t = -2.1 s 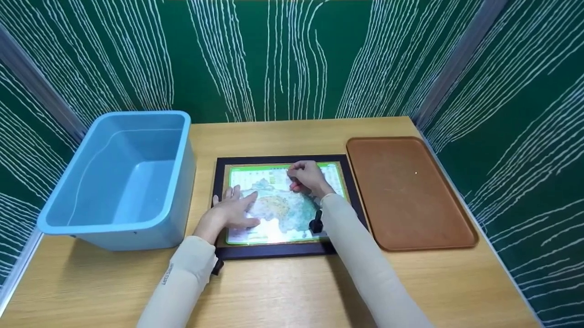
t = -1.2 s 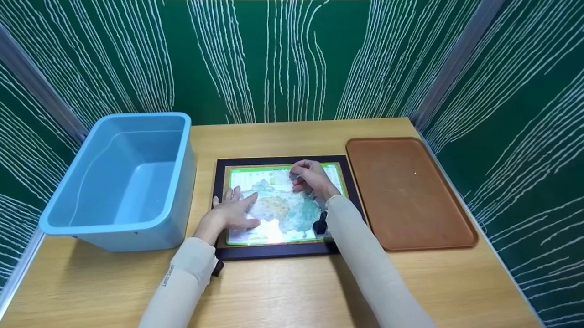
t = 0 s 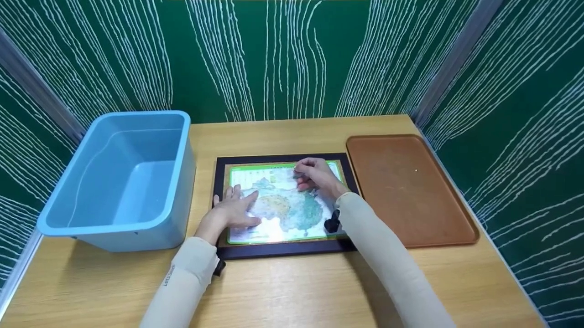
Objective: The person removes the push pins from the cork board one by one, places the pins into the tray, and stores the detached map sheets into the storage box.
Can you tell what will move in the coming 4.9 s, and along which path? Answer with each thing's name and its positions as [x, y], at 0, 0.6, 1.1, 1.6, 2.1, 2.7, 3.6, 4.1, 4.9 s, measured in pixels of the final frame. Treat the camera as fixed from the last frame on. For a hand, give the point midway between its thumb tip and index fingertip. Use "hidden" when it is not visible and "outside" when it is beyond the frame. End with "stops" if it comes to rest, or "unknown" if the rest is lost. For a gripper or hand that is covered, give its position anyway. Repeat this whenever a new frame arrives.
small metal push pin: [296, 167] [321, 163] [365, 161] [393, 167] [397, 176] [397, 177] [396, 176] [396, 176] hidden
right hand: [307, 165] [333, 162] [377, 158] [406, 164] [411, 169] [410, 172] [410, 171] [410, 170] [402, 165]

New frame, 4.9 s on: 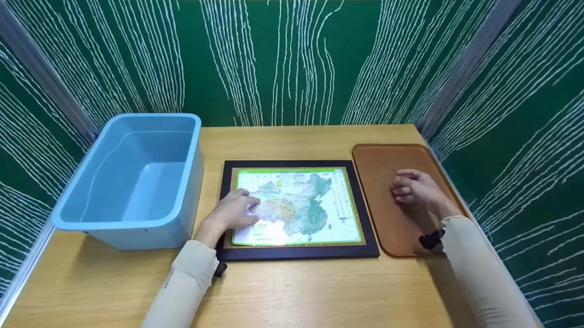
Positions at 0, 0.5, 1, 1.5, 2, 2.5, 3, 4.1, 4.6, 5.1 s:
right hand: [408, 175] [387, 179] [374, 183] [368, 184] [366, 183] [366, 183] [368, 183] [361, 193] stops

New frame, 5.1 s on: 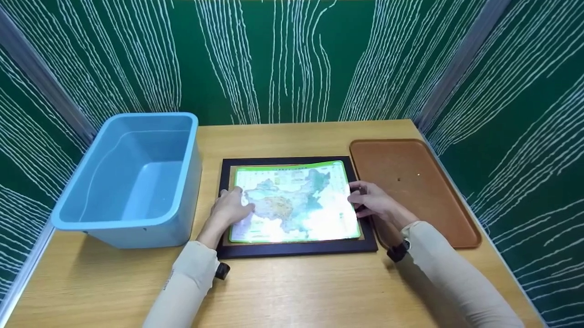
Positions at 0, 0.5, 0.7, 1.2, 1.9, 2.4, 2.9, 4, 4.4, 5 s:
green-bordered map sheet: [293, 202] [294, 200] [295, 198] [296, 197] [295, 198] [294, 199] [295, 200] [294, 196] [291, 189] [277, 165]
left hand: [259, 194] [254, 192] [252, 189] [251, 189] [257, 192] [255, 192] [257, 189] [253, 182] [248, 171] [227, 147]
right hand: [359, 191] [360, 191] [362, 190] [362, 191] [363, 191] [361, 189] [361, 188] [359, 183] [359, 175] [354, 156]

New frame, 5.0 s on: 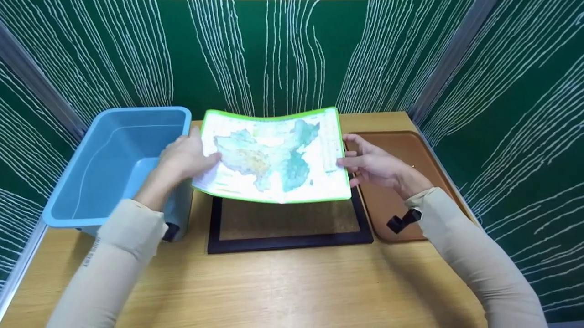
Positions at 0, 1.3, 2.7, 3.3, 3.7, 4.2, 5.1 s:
green-bordered map sheet: [272, 159] [217, 149] [203, 153] [193, 153] [184, 155] [183, 159] [174, 160]
left hand: [222, 141] [158, 156] [140, 164] [164, 188] [160, 207] [160, 211] [155, 214]
right hand: [349, 149] [296, 140] [281, 140] [263, 135] [247, 136] [234, 140] [221, 148]

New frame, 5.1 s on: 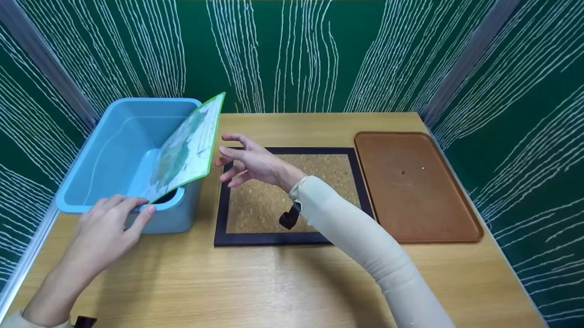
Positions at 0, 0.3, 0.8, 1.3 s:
right hand: [232, 142] [226, 146] [216, 139] [216, 139]

